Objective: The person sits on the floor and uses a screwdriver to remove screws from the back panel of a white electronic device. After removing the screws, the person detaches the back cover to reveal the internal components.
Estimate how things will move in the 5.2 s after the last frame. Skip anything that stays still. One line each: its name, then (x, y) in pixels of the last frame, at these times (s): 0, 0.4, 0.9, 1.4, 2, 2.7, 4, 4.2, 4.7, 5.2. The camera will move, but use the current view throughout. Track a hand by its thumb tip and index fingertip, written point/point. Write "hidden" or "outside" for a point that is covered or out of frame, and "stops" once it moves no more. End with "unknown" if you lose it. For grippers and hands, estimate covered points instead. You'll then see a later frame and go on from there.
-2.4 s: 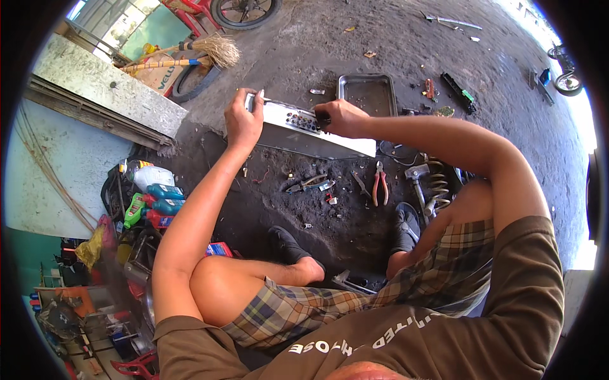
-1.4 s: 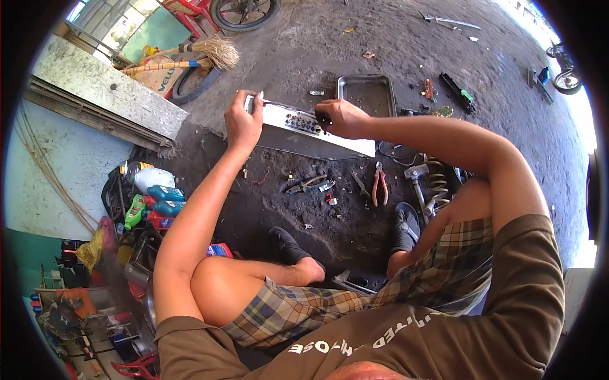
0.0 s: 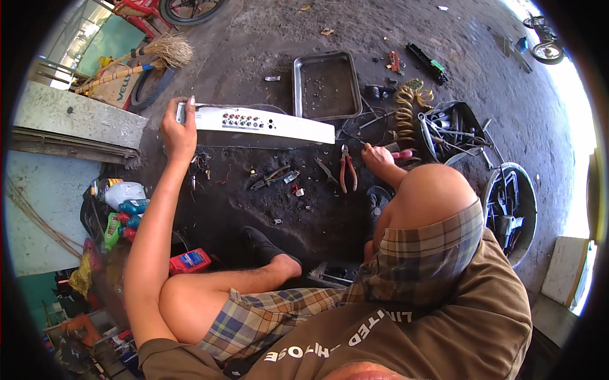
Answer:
red-handled screwdriver: (394, 155) (393, 157) (393, 92) (356, 109) (275, 126) (279, 128) (278, 120) (284, 117) (270, 109) (268, 111)
left hand: (192, 99)/(188, 101) (192, 99)/(188, 102) (205, 90)/(200, 94) (205, 94)/(199, 96) (203, 103)/(197, 104) (203, 101)/(198, 104) (205, 97)/(200, 99) (207, 97)/(201, 99) (205, 96)/(199, 99) (200, 98)/(195, 102)
right hand: (369, 156)/(370, 155) (361, 149)/(363, 141) (369, 52)/(369, 59) (340, 116)/(340, 117) (288, 134)/(273, 122) (292, 134)/(282, 124) (282, 125)/(272, 110) (289, 124)/(285, 112) (271, 113)/(265, 96) (270, 118)/(273, 103)

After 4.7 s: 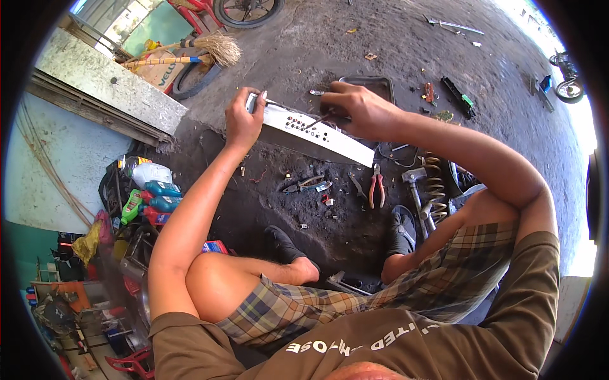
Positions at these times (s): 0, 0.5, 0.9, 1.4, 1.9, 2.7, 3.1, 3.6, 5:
right hand: (327, 120)/(323, 104) (325, 124)/(328, 111) (327, 119)/(326, 106) (337, 113)/(338, 104) stops

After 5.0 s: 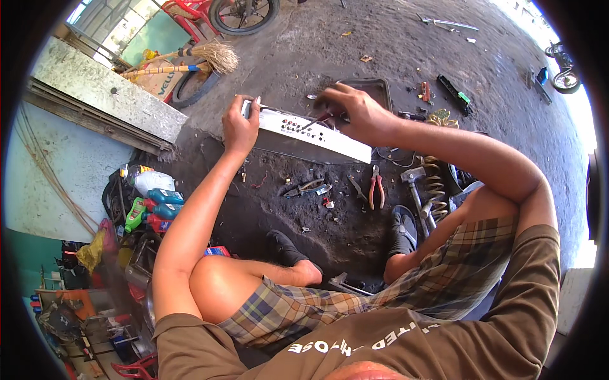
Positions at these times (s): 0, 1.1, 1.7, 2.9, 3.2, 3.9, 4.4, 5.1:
red-handled screwdriver: (324, 117) (323, 118) (345, 136) (371, 126) (388, 99) (389, 97) (404, 112) (330, 120)
right hand: (328, 120)/(328, 107) (334, 119)/(331, 107) (332, 137)/(320, 126) (347, 121)/(336, 113) (371, 91)/(361, 85) (373, 89)/(356, 82) (391, 116)/(392, 115) (333, 123)/(334, 115)

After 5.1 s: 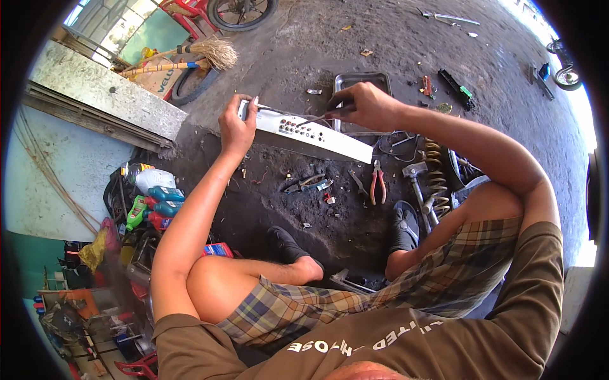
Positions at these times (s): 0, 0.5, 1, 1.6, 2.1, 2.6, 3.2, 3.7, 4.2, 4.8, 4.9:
right hand: (332, 117)/(333, 109) (331, 122)/(329, 114) (333, 128)/(337, 130) (323, 116)/(322, 107) (328, 119)/(327, 107) (324, 117)/(323, 103) (328, 117)/(322, 103) (326, 114)/(324, 103) (323, 121)/(325, 103) (329, 110)/(331, 100) (325, 117)/(327, 102)

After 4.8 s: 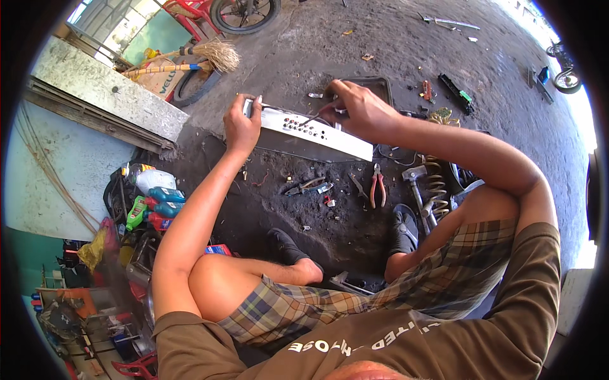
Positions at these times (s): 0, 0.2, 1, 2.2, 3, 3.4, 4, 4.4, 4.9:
red-handled screwdriver: (324, 112) (325, 115) (323, 115) (333, 116) (345, 113) (354, 113) (359, 119) stops
left hand: (258, 99)/(252, 102) (258, 99)/(252, 102) (258, 100)/(251, 102) (265, 94)/(258, 96) (274, 91)/(266, 94) (279, 90)/(269, 93) stops
right hand: (332, 113)/(334, 103) (328, 119)/(329, 105) (328, 122)/(322, 106) (339, 119)/(341, 116) (343, 126)/(342, 125) (338, 120)/(336, 119) (331, 119)/(330, 119) (328, 125)/(324, 121) (323, 129)/(317, 119)

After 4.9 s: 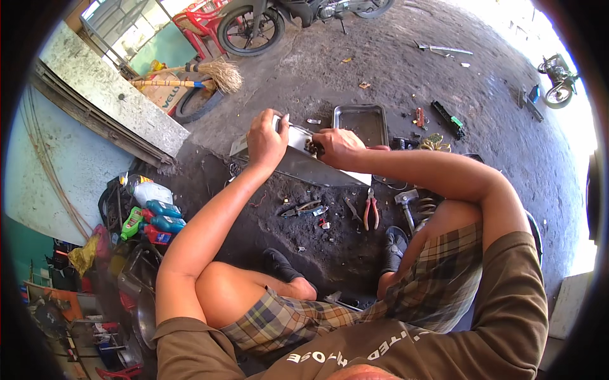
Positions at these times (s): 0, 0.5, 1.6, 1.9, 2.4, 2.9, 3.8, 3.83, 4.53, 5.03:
red-handled screwdriver: (358, 148) (357, 145) (378, 152) (388, 142) (387, 133) (362, 141) (331, 158) (331, 157) (329, 152) (328, 147)
left hand: (286, 116)/(278, 117) (286, 117)/(278, 119) (284, 119)/(275, 120) (284, 118)/(276, 118) (278, 120)/(270, 120) (266, 125)/(259, 126) (272, 125)/(265, 126) stops
right hand: (323, 155)/(317, 145) (325, 160)/(316, 148) (338, 133)/(338, 126) (350, 119)/(352, 116) (364, 116)/(366, 121) (353, 142)/(346, 138) (332, 162)/(325, 153) (332, 161)/(324, 153) (325, 148)/(323, 151) (331, 155)/(326, 144)

